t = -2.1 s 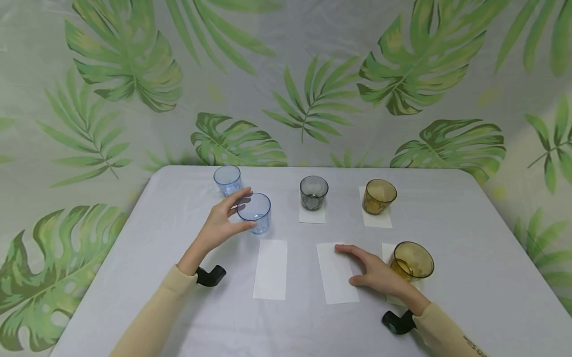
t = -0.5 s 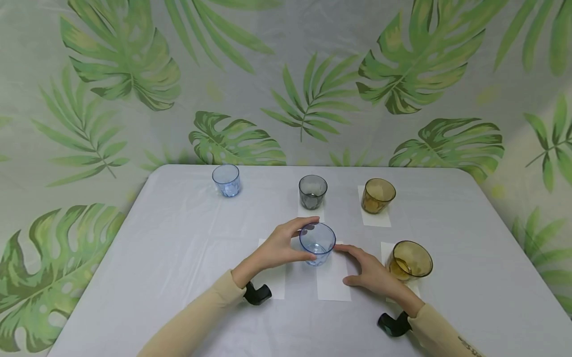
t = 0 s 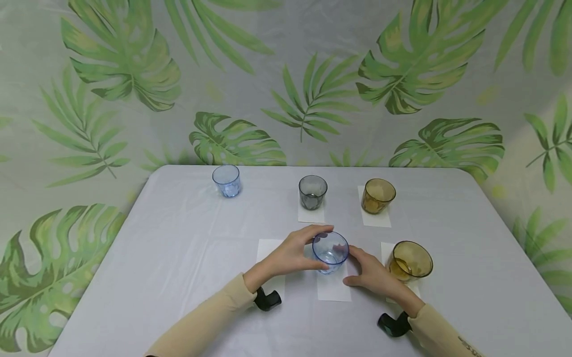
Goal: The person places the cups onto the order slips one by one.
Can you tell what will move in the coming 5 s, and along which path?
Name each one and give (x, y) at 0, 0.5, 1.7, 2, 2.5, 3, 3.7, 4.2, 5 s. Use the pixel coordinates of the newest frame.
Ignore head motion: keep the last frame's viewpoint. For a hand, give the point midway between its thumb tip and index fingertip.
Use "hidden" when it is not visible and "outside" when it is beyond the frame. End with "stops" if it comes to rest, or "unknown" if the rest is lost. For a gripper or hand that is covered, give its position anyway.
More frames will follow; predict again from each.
left hand: (334, 246) (338, 252) (340, 255) (339, 254) (322, 240) (297, 228) (268, 221) (247, 214) (227, 198)
right hand: (344, 262) (342, 262) (346, 261) (345, 260) (343, 255) (341, 251) (327, 242) (309, 244) (280, 258)

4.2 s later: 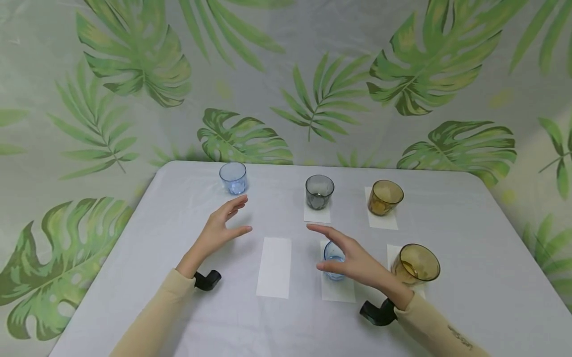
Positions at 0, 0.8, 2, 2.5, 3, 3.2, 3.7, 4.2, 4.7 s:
clear blue plastic cup: (234, 178) (234, 178) (234, 178) (234, 178) (234, 178) (234, 179) (238, 182) (243, 186) (252, 195)
left hand: (254, 212) (234, 195) (233, 179) (235, 173) (237, 173) (237, 174) (240, 178) (246, 182) (253, 191)
right hand: (315, 244) (286, 256) (285, 262) stops

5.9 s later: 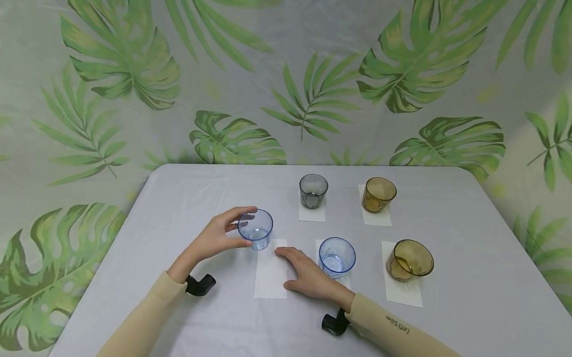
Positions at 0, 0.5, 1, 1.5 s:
clear blue plastic cup: (256, 229) (263, 249) (269, 261) (269, 260)
left hand: (259, 225) (266, 245) (272, 257) (273, 256)

